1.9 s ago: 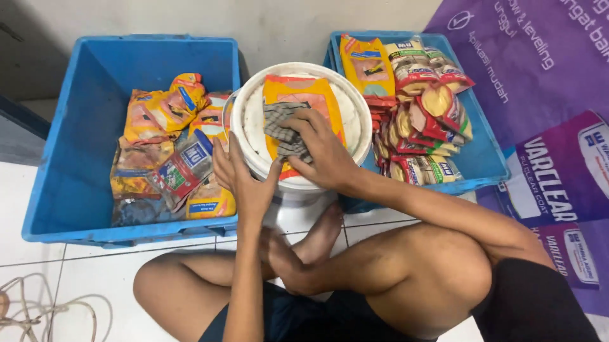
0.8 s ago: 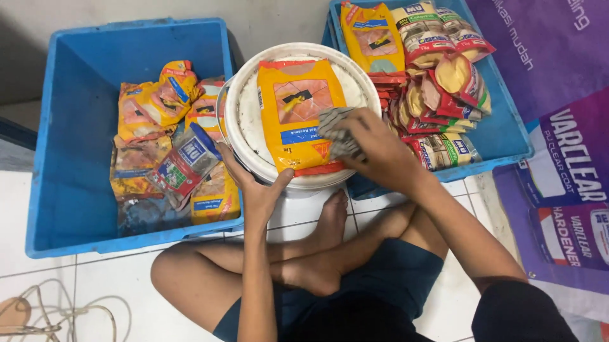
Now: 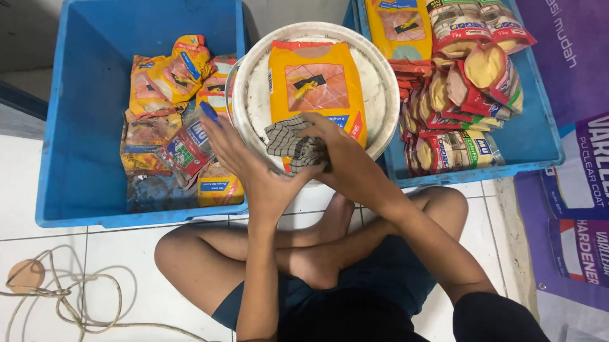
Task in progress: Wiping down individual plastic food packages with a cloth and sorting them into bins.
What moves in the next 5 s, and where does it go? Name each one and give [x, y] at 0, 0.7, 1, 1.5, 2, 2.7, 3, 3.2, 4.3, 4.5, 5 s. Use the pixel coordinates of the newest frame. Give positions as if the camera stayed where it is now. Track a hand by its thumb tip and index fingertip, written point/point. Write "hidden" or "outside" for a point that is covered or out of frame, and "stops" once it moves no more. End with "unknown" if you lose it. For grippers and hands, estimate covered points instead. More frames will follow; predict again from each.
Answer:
grey checked cloth: [297, 145] [295, 146] [332, 142] [292, 161] [298, 151] [317, 147] [339, 148] [361, 148] [342, 147] [362, 150] [328, 124]
left hand: [323, 161]/[221, 119] [297, 169]/[217, 125] [297, 163]/[220, 129] [281, 184]/[223, 139] [291, 166]/[221, 140] [296, 168]/[223, 140] [295, 166]/[223, 140] [297, 165]/[227, 137] [298, 161]/[236, 134] [299, 160]/[235, 132] [306, 119]/[316, 89]
right hand: [305, 173]/[302, 115] [304, 175]/[288, 139] [342, 170]/[325, 137] [309, 177]/[290, 160] [309, 174]/[289, 165] [320, 168]/[311, 163] [344, 167]/[338, 167] [361, 168]/[360, 167] [343, 170]/[329, 158] [365, 170]/[354, 164] [346, 148]/[324, 123]

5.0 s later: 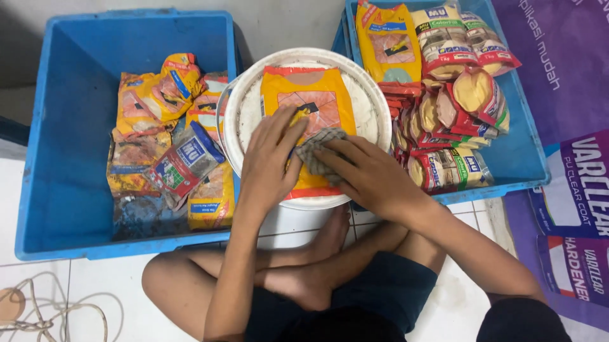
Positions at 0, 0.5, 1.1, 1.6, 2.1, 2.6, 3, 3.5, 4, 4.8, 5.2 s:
grey checked cloth: [322, 154] [293, 97] [286, 134] [286, 187] [297, 174] [273, 78] [325, 69] [290, 70] [286, 66] [268, 76] [320, 68]
left hand: [300, 150]/[310, 121] [295, 142]/[275, 96] [265, 151]/[280, 101] [269, 128]/[286, 48] [276, 198]/[291, 126] [221, 172]/[236, 91] [273, 129]/[270, 68] [271, 125]/[264, 72] [268, 106]/[255, 80] [271, 112]/[265, 82] [289, 116]/[284, 98]
right hand: [340, 178]/[318, 154] [302, 115]/[277, 96] [292, 153]/[275, 145] [305, 193]/[274, 190] [304, 189]/[280, 185] [289, 93]/[263, 76] [323, 92]/[333, 82] [295, 86]/[297, 75] [287, 78]/[292, 70] [272, 88]/[265, 79] [322, 65]/[326, 62]

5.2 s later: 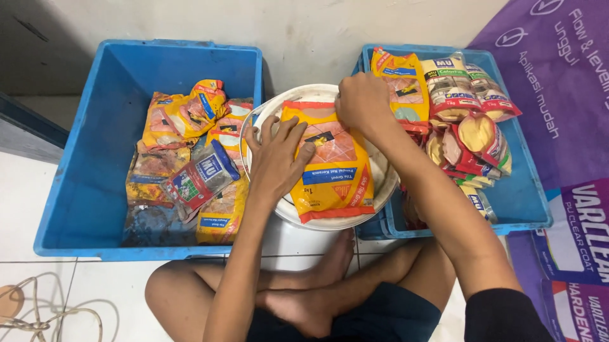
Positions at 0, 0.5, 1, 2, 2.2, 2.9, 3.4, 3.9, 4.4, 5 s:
grey checked cloth: [340, 103] [332, 102] [323, 111] [302, 114] [307, 136] [301, 123] [284, 125] [283, 158] [289, 182] [286, 142]
left hand: [313, 141]/[308, 125] [312, 139]/[307, 128] [312, 137]/[307, 128] [297, 141]/[286, 108] [298, 140]/[288, 108] [296, 133]/[275, 107] [286, 133]/[270, 102] [246, 135]/[258, 101] [245, 138]/[268, 103] [255, 144]/[292, 110]
right hand: [342, 100]/[346, 98] [338, 104]/[338, 97] [323, 123]/[322, 110] [312, 125]/[300, 97] [311, 150]/[293, 138] [313, 138]/[294, 121] [295, 143]/[278, 140] [283, 169]/[284, 166] [307, 190]/[289, 191] [294, 142]/[285, 135]

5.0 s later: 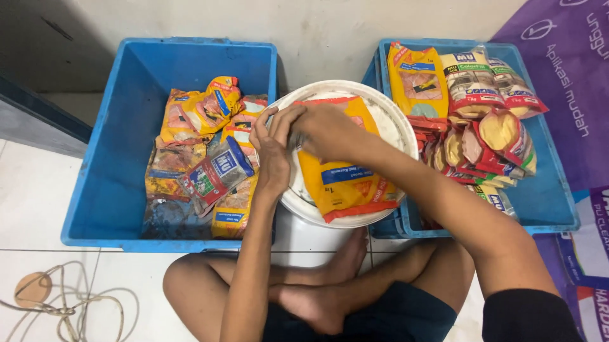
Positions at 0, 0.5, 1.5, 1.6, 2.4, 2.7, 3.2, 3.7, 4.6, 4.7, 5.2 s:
grey checked cloth: [298, 139] [371, 119] [369, 101] [352, 113] [366, 113] [383, 171] [323, 189] [355, 130] [326, 121] [333, 135] [344, 136]
left hand: [268, 140]/[304, 106] [304, 133]/[309, 110] [305, 133]/[312, 116] [306, 131]/[312, 114] [309, 130]/[312, 114] [308, 130]/[314, 115] [311, 133]/[316, 115] [307, 132]/[318, 117] [304, 134]/[310, 111] [304, 135]/[310, 112] [309, 140]/[307, 116]
right hand: [306, 139]/[298, 132] [361, 131]/[376, 131] [370, 112]/[374, 101] [353, 130]/[357, 115] [367, 122]/[368, 108] [387, 191]/[384, 171] [332, 212]/[307, 196] [366, 152]/[344, 129] [329, 140]/[310, 124] [333, 156]/[317, 140] [345, 154]/[329, 141]

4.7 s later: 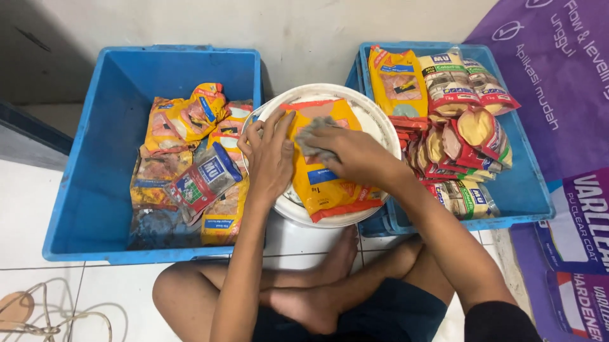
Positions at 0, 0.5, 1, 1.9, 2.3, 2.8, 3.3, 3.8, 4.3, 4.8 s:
grey checked cloth: [317, 137] [328, 137] [323, 137] [358, 176] [350, 160] [336, 139] [330, 146] [326, 151] [320, 155] [328, 162]
left hand: [288, 138]/[294, 115] [293, 143]/[292, 120] [293, 138]/[289, 118] [294, 140]/[286, 121] [294, 144]/[296, 126] [295, 144]/[295, 131] [309, 144]/[301, 131] [316, 144]/[300, 128] [305, 141]/[302, 127] [314, 148]/[296, 121]
right hand: [318, 158]/[302, 142] [329, 155]/[314, 143] [324, 151]/[315, 147] [354, 201]/[341, 180] [351, 183]/[342, 159] [334, 156]/[327, 137] [333, 173]/[322, 155] [334, 175]/[319, 159] [324, 171]/[307, 162] [324, 184]/[304, 174]

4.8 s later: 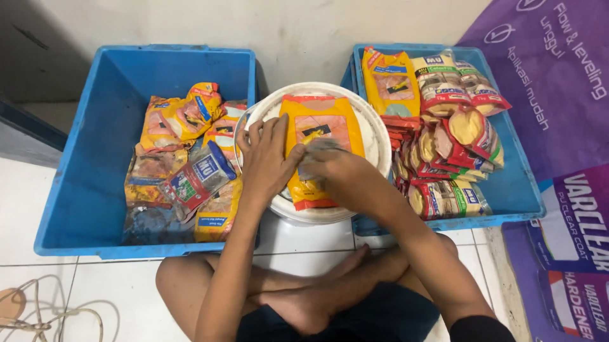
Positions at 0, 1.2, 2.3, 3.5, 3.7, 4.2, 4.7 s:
grey checked cloth: [319, 158] [320, 108] [355, 167] [310, 100] [316, 102] [328, 105] [292, 102]
left hand: [304, 142]/[288, 117] [306, 145]/[289, 119] [300, 137]/[283, 111] [280, 137]/[278, 105] [281, 137]/[275, 101] [296, 138]/[282, 115] [300, 139]/[285, 117]
right hand: [314, 179]/[295, 169] [320, 123]/[308, 105] [340, 185]/[340, 173] [307, 110]/[307, 93] [316, 114]/[320, 111] [328, 117]/[332, 110] [288, 111]/[282, 99]

